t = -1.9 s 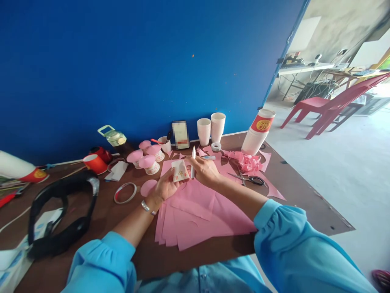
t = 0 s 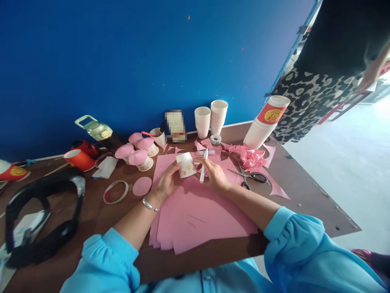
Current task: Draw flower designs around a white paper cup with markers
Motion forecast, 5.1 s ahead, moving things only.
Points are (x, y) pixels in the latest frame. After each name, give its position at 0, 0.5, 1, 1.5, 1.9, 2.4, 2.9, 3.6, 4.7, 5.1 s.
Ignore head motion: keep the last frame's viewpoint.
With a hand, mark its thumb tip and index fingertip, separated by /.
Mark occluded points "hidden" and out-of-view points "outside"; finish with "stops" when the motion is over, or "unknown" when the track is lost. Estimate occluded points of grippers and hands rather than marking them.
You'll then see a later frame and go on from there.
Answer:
white marker with orange end: (204, 166) (217, 146) (207, 165) (207, 170) (208, 170) (207, 173) (211, 177) (216, 182) stops
left hand: (183, 163)/(187, 159) (177, 161)/(180, 157) (179, 161)/(180, 158) (189, 177)/(193, 162) (190, 178)/(192, 166) (189, 175)/(192, 162) (188, 172)/(192, 158) (191, 179)/(196, 168) (192, 178)/(197, 163) (191, 179)/(196, 163)
right hand: (197, 175)/(191, 161) (207, 151)/(207, 136) (199, 169)/(194, 159) (198, 173)/(194, 166) (197, 174)/(193, 166) (198, 174)/(192, 169) unknown

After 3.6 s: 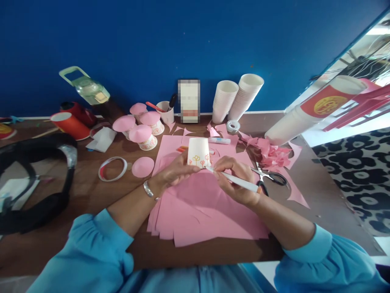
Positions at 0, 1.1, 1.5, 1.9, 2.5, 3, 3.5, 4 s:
white marker with orange end: (236, 181) (233, 180) (235, 179) (236, 183) (234, 182) (234, 184) (232, 166) (224, 171)
left hand: (203, 170)/(209, 157) (204, 169)/(209, 151) (203, 170)/(209, 151) (201, 171)/(205, 156) (203, 172)/(204, 158) (203, 174)/(206, 158) (197, 164)/(206, 147) (200, 167)/(211, 150)
right hand: (215, 171)/(216, 176) (214, 170)/(214, 175) (216, 168)/(216, 174) (216, 172)/(217, 177) (214, 171)/(214, 177) (213, 174)/(213, 178) (216, 162)/(215, 155) (210, 166)/(208, 165)

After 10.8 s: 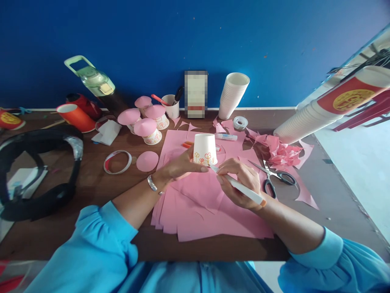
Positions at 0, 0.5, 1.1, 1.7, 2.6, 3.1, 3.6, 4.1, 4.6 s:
white paper cup with flower drawings: (205, 150) (204, 145) (205, 143) (203, 142) (203, 145) stops
white marker with orange end: (239, 186) (242, 172) (239, 171) (239, 173) (239, 177) stops
left hand: (209, 171)/(214, 155) (206, 164)/(215, 146) (208, 159)/(215, 146) (210, 160)/(214, 146) (210, 162)/(215, 155) (212, 164)/(218, 154) (211, 165)/(218, 156) stops
right hand: (220, 174)/(218, 177) (226, 165)/(225, 157) (222, 164)/(221, 158) (221, 167)/(219, 160) (220, 168)/(220, 166) (218, 170)/(217, 170) stops

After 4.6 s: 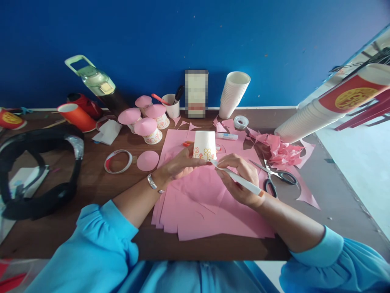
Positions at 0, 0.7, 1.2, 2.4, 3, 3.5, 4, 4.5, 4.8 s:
white marker with orange end: (239, 179) (236, 179) (236, 178) (235, 164) (236, 164) (230, 166) (229, 167) (230, 168) (244, 180)
left hand: (212, 165)/(215, 155) (212, 166)/(216, 154) (215, 167)/(221, 152) (206, 159)/(215, 141) (209, 161)/(218, 145) (212, 168)/(217, 152) (213, 168)/(214, 154) (212, 170)/(214, 155) (212, 163)/(215, 151)
right hand: (219, 169)/(218, 170) (218, 169)/(216, 170) (217, 169)/(216, 170) (219, 160)/(221, 153) (218, 160)/(220, 153) (215, 161)/(215, 155) (214, 161)/(214, 155) (213, 163)/(214, 154) (225, 171)/(215, 158)

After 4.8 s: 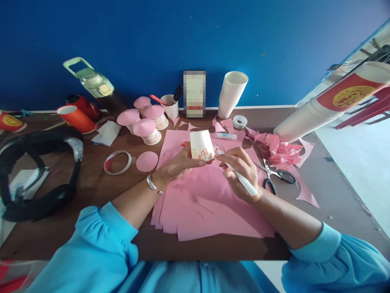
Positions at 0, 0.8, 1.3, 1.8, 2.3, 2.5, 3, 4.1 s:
white marker with orange end: (242, 180) (237, 181) (236, 180) (237, 180) (238, 181) (237, 181) (235, 180) (233, 165)
right hand: (224, 171)/(213, 157) (217, 173)/(216, 172) (217, 172)/(216, 171) (218, 170)/(217, 170) (218, 172)/(217, 172) (218, 172)/(216, 172) (217, 171)/(216, 172) (218, 162)/(221, 152)

